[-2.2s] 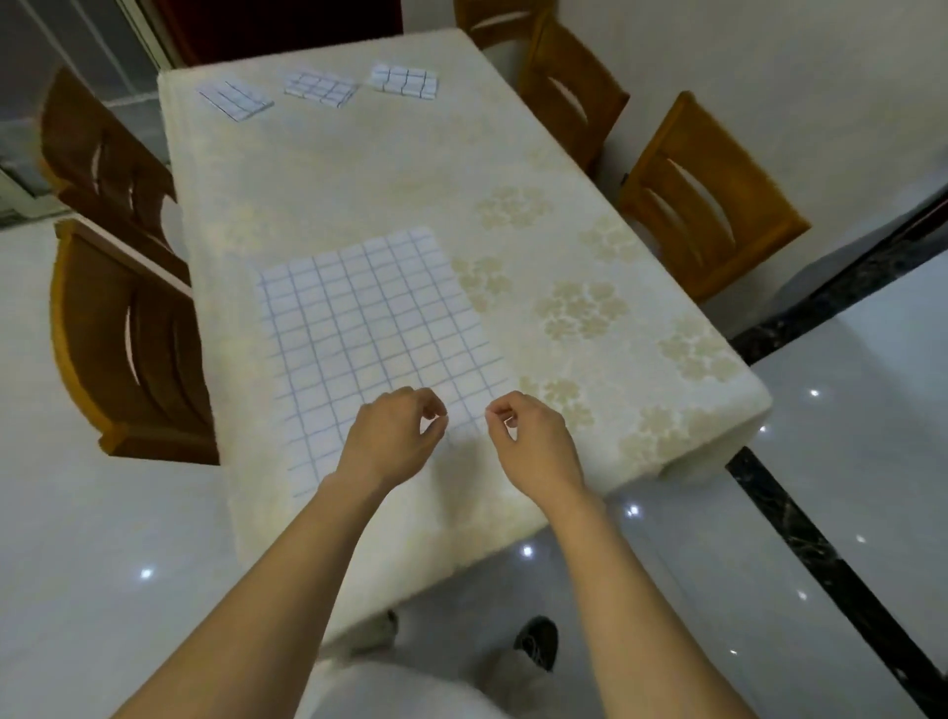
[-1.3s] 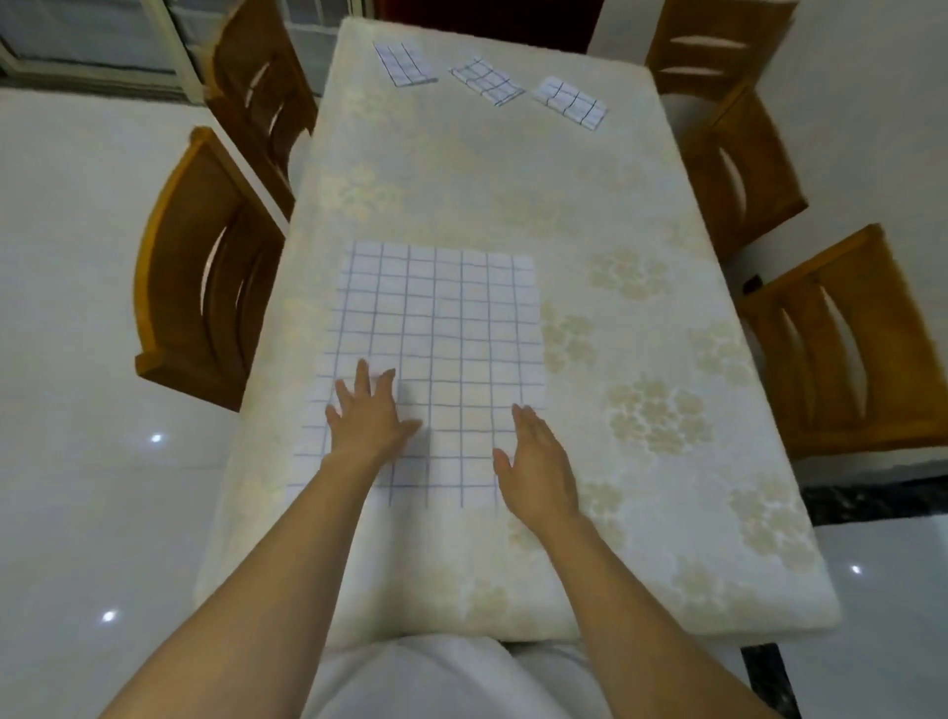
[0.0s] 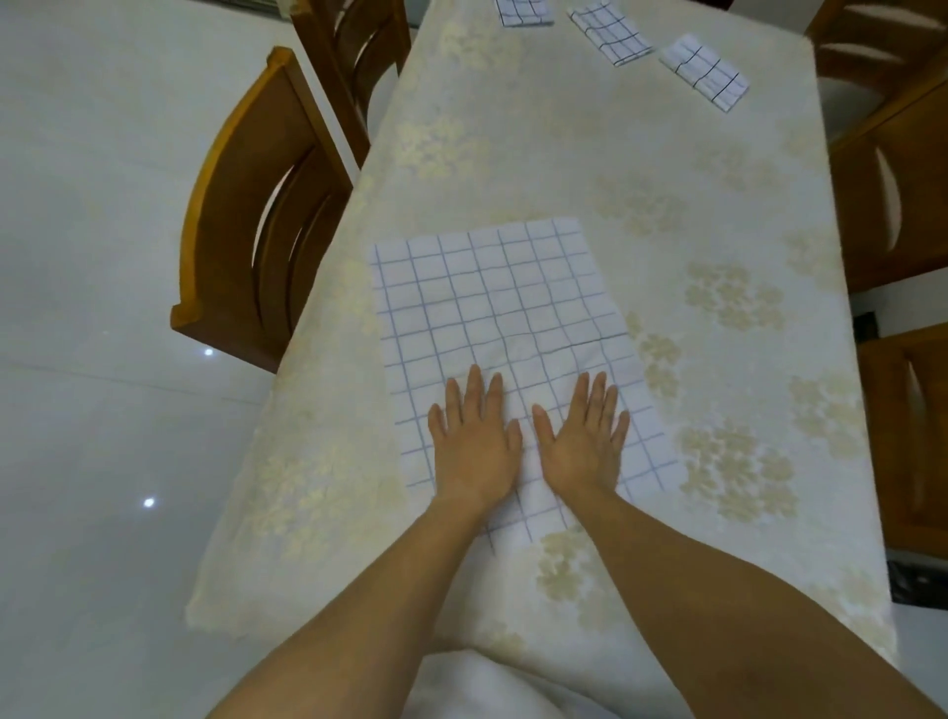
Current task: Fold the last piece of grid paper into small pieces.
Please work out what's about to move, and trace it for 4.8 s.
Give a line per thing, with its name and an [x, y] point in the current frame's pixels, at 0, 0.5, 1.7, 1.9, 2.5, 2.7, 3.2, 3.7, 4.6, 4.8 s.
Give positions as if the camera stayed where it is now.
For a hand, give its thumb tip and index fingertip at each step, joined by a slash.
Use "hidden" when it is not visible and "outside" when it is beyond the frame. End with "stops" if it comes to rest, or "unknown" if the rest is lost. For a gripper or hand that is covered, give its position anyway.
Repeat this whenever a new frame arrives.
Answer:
white grid-patterned paper: [511, 360] [506, 380] [508, 381] [509, 383] [510, 364] [515, 374] stops
left hand: [509, 415]/[489, 371] [520, 382]/[521, 338] [550, 396]/[541, 342] [555, 390]/[539, 335] [570, 361]/[530, 328] [536, 359]/[516, 319] [534, 364]/[505, 318] [528, 367]/[515, 321] [533, 324]/[538, 290] [504, 305]/[495, 270]
right hand: [540, 407]/[590, 378] [564, 395]/[601, 354] [622, 430]/[694, 425] [636, 424]/[693, 434] [600, 371]/[636, 337] [569, 389]/[600, 356] [557, 349]/[585, 317] [625, 389]/[649, 358] [535, 327]/[552, 297] [569, 331]/[589, 301]

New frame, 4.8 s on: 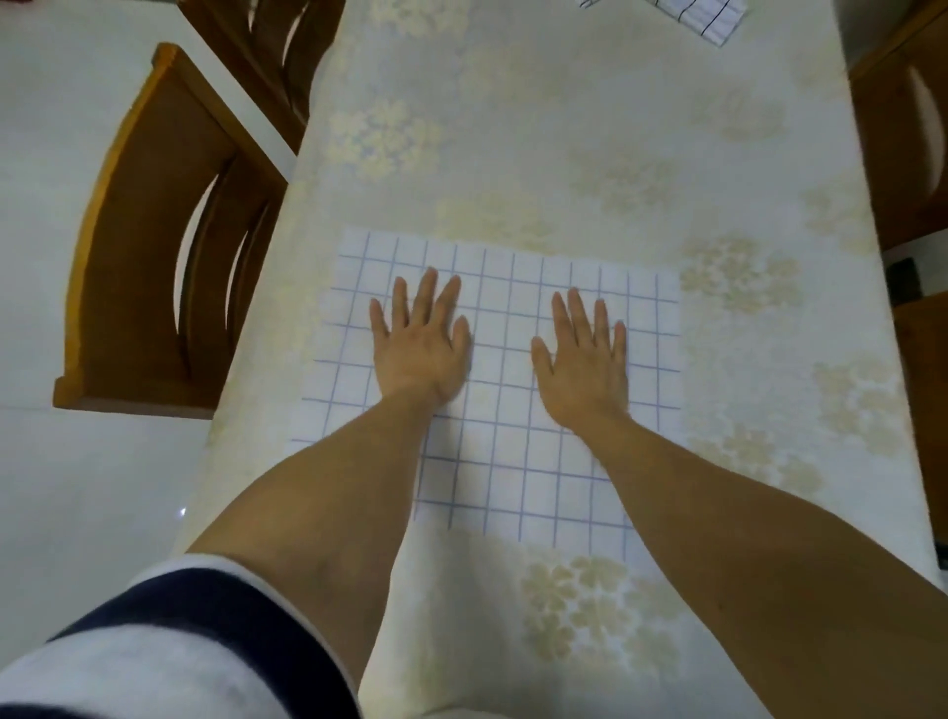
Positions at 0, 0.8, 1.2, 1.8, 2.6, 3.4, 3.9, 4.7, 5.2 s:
white grid-patterned paper: [499, 378] [501, 386] [507, 384] [444, 395] [392, 379] [427, 398] [543, 449] [508, 400] [508, 400]
left hand: [460, 319]/[449, 278] [500, 450]/[495, 326] [501, 452]/[498, 318] [370, 370]/[359, 312] [323, 346]/[321, 314] [504, 384]/[526, 381] [531, 343]/[514, 343] [421, 356]/[409, 309] [420, 359]/[404, 311]
right hand: [541, 340]/[562, 300] [642, 394]/[664, 420] [682, 373]/[683, 362] [463, 310]/[482, 264] [359, 403]/[388, 342] [488, 412]/[512, 430] [596, 383]/[606, 383] [598, 390]/[636, 350] [590, 360]/[613, 317]

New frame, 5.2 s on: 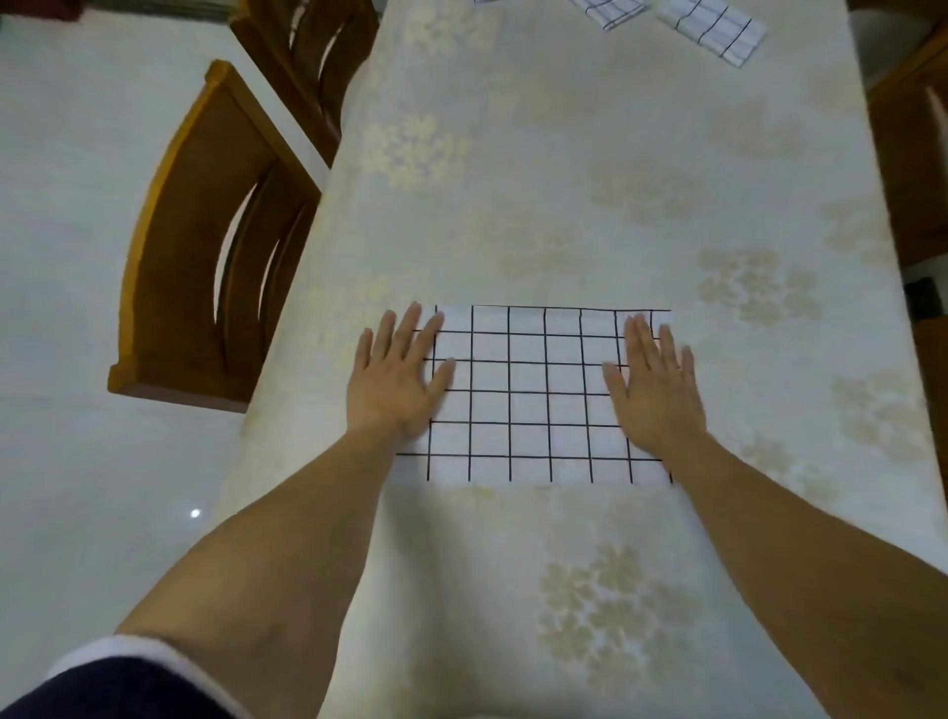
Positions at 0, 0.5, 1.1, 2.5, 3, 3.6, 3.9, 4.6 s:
white grid-patterned paper: [529, 393] [529, 393] [553, 399] [454, 399] [463, 400] [469, 395] stops
left hand: [448, 360]/[434, 314] [546, 441]/[525, 338] [552, 453]/[530, 336] [423, 382]/[413, 329] [409, 367]/[398, 331] [394, 362]/[389, 324] [397, 370]/[407, 332] [417, 381]/[419, 346]
right hand: [612, 366]/[635, 326] [638, 402]/[689, 403] [672, 394]/[677, 427] [464, 392]/[485, 342] [411, 408]/[428, 363] [419, 407]/[442, 357] [444, 365]/[462, 330] [485, 350]/[494, 319]

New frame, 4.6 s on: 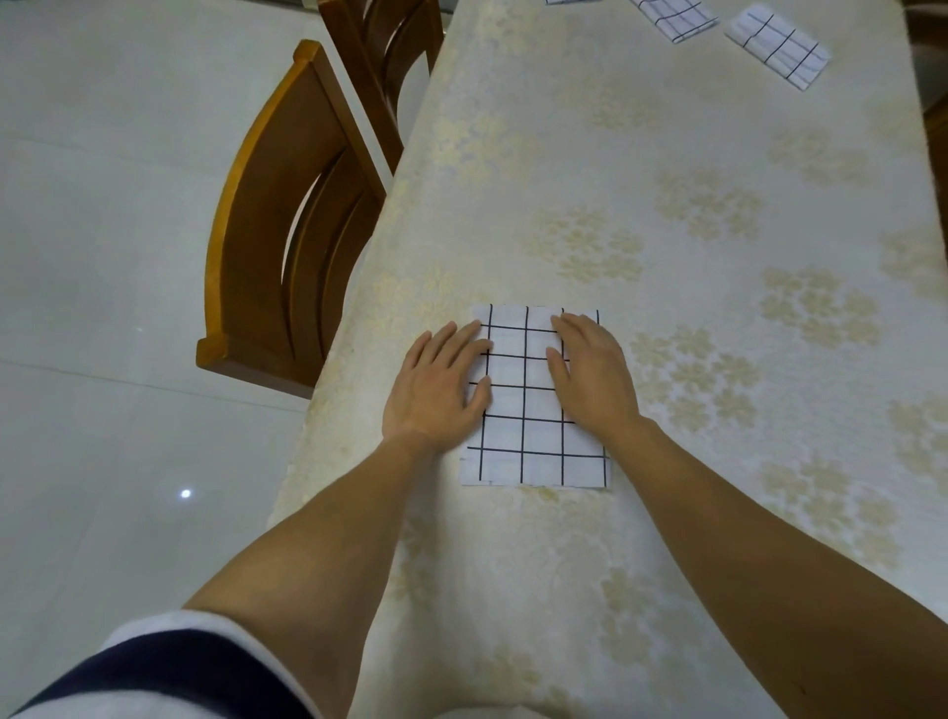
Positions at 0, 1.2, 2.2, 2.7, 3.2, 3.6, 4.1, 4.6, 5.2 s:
white grid-patterned paper: [536, 393] [532, 395] [622, 444] [626, 449] stops
left hand: [486, 377]/[485, 341] [585, 409]/[617, 375] [608, 406]/[614, 364] [594, 414]/[596, 364] [567, 407]/[562, 353] [615, 430]/[616, 378] [583, 503]/[625, 373] [589, 514]/[623, 372] [604, 474]/[604, 358]
right hand: [553, 350]/[561, 320] [578, 434]/[610, 422] [626, 412]/[639, 376] [650, 438]/[673, 395] [678, 446]/[716, 407] [648, 444]/[675, 397] [673, 417]/[717, 408] [690, 485]/[687, 489] [682, 472]/[687, 441]

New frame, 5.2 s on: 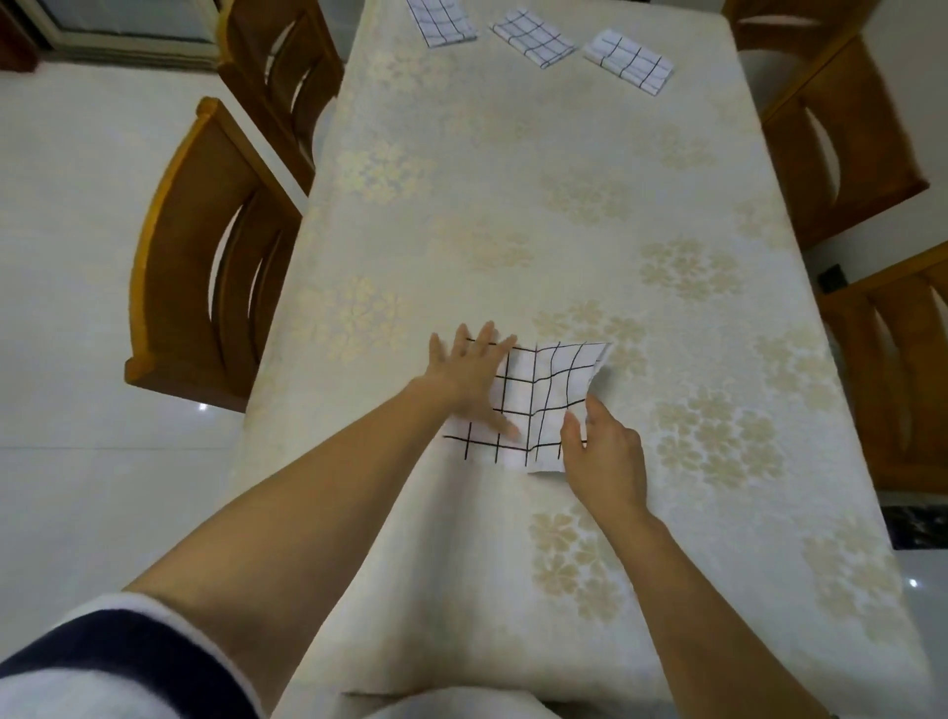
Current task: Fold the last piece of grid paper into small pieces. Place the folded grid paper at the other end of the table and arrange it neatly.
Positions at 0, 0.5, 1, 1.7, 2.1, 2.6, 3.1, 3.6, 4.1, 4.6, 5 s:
white grid-patterned paper: [526, 403] [486, 392] [487, 396] [491, 400] [516, 422] [534, 413] [536, 413] [536, 413] [532, 431] [507, 491] [420, 477]
left hand: [518, 431]/[508, 333] [451, 386]/[455, 340] [450, 384]/[455, 335] [459, 374]/[466, 331] [510, 356]/[509, 357] [497, 372]/[483, 361] [488, 408]/[490, 366] [523, 418]/[510, 364] [498, 426]/[481, 377] [485, 479]/[413, 415] [332, 491]/[335, 466]
right hand: [572, 412]/[578, 388] [469, 400]/[490, 354] [484, 418]/[495, 378] [514, 427]/[539, 425] [553, 405]/[563, 403] [569, 382]/[580, 374] [563, 420]/[584, 379] [530, 418]/[544, 372] [540, 421]/[565, 383] [536, 467]/[526, 458] [493, 465]/[482, 451]

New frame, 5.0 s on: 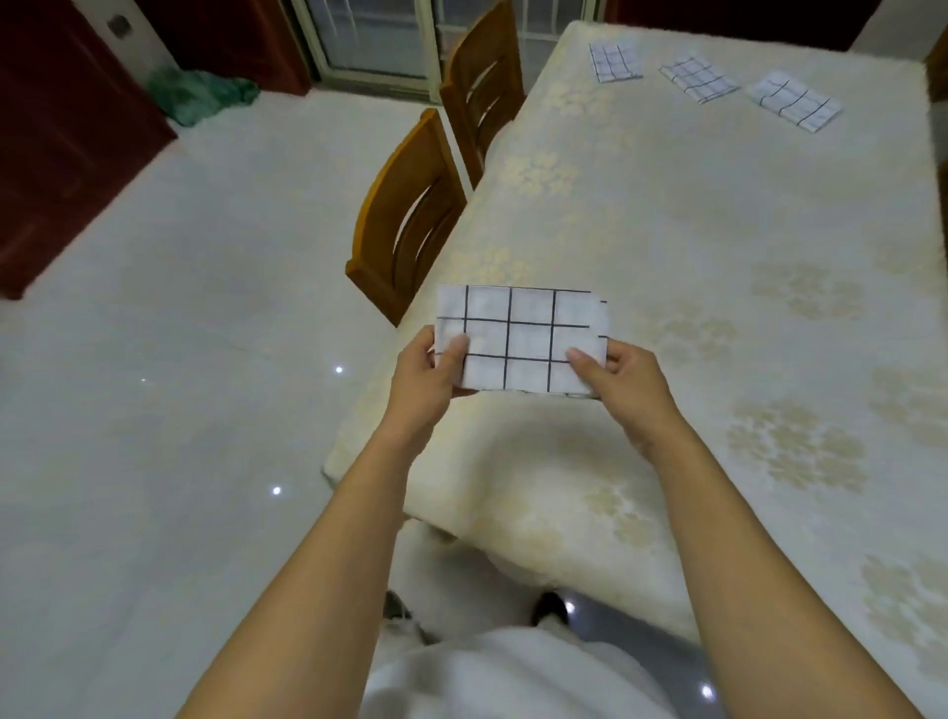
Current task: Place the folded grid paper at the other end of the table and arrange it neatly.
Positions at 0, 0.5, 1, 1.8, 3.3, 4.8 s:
white grid-patterned paper: [520, 340] [161, 312] [66, 220] [187, 38] outside outside
left hand: [464, 335]/[469, 322] [107, 335]/[140, 328] [15, 239]/[45, 236] [151, 48]/[169, 49] outside outside
right hand: [571, 350]/[566, 343] [227, 299]/[232, 303] [131, 226]/[141, 229] [228, 54]/[231, 55] outside outside

